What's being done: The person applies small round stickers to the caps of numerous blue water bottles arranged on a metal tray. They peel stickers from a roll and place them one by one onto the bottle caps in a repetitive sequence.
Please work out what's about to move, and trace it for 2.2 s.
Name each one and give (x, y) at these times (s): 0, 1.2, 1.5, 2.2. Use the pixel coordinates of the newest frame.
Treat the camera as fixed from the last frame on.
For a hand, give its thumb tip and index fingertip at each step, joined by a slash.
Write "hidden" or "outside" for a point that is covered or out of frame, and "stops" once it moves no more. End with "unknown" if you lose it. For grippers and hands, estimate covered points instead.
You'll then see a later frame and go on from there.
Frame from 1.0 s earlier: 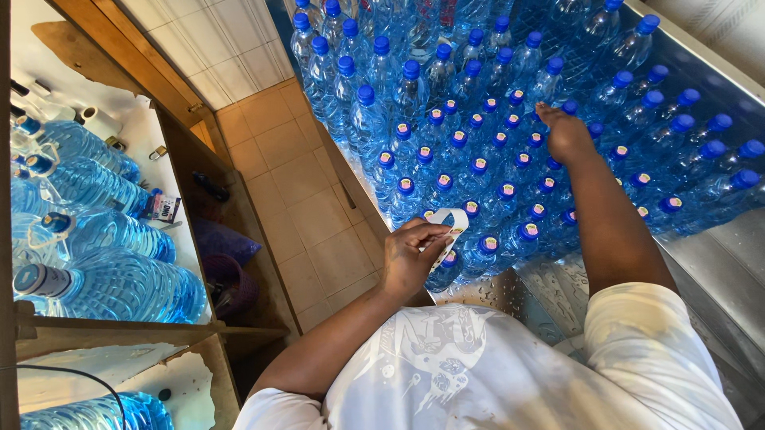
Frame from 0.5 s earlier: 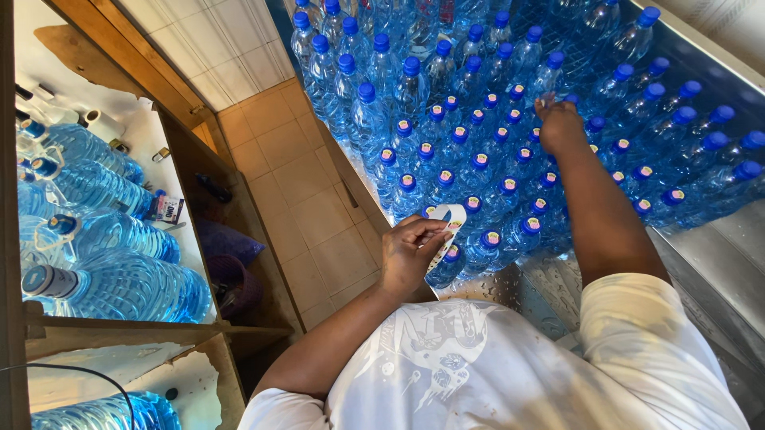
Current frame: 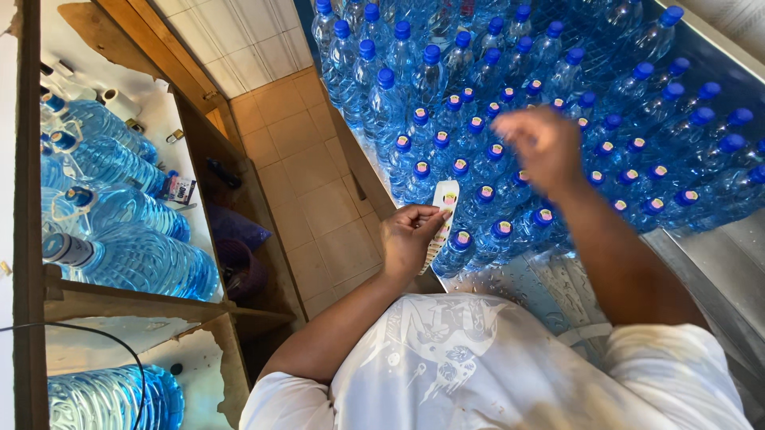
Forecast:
white sticker backing strip: (443, 213) (465, 225) (467, 209) (456, 210)
small round sticker: (448, 198) (473, 220) (511, 168) (592, 100)
left hand: (448, 215)/(441, 211) (471, 227)/(475, 228) (471, 234)/(469, 223) (457, 225)/(454, 214)
right hand: (502, 125)/(495, 124) (481, 221)/(471, 218) (522, 161)/(516, 170) (603, 136)/(587, 95)

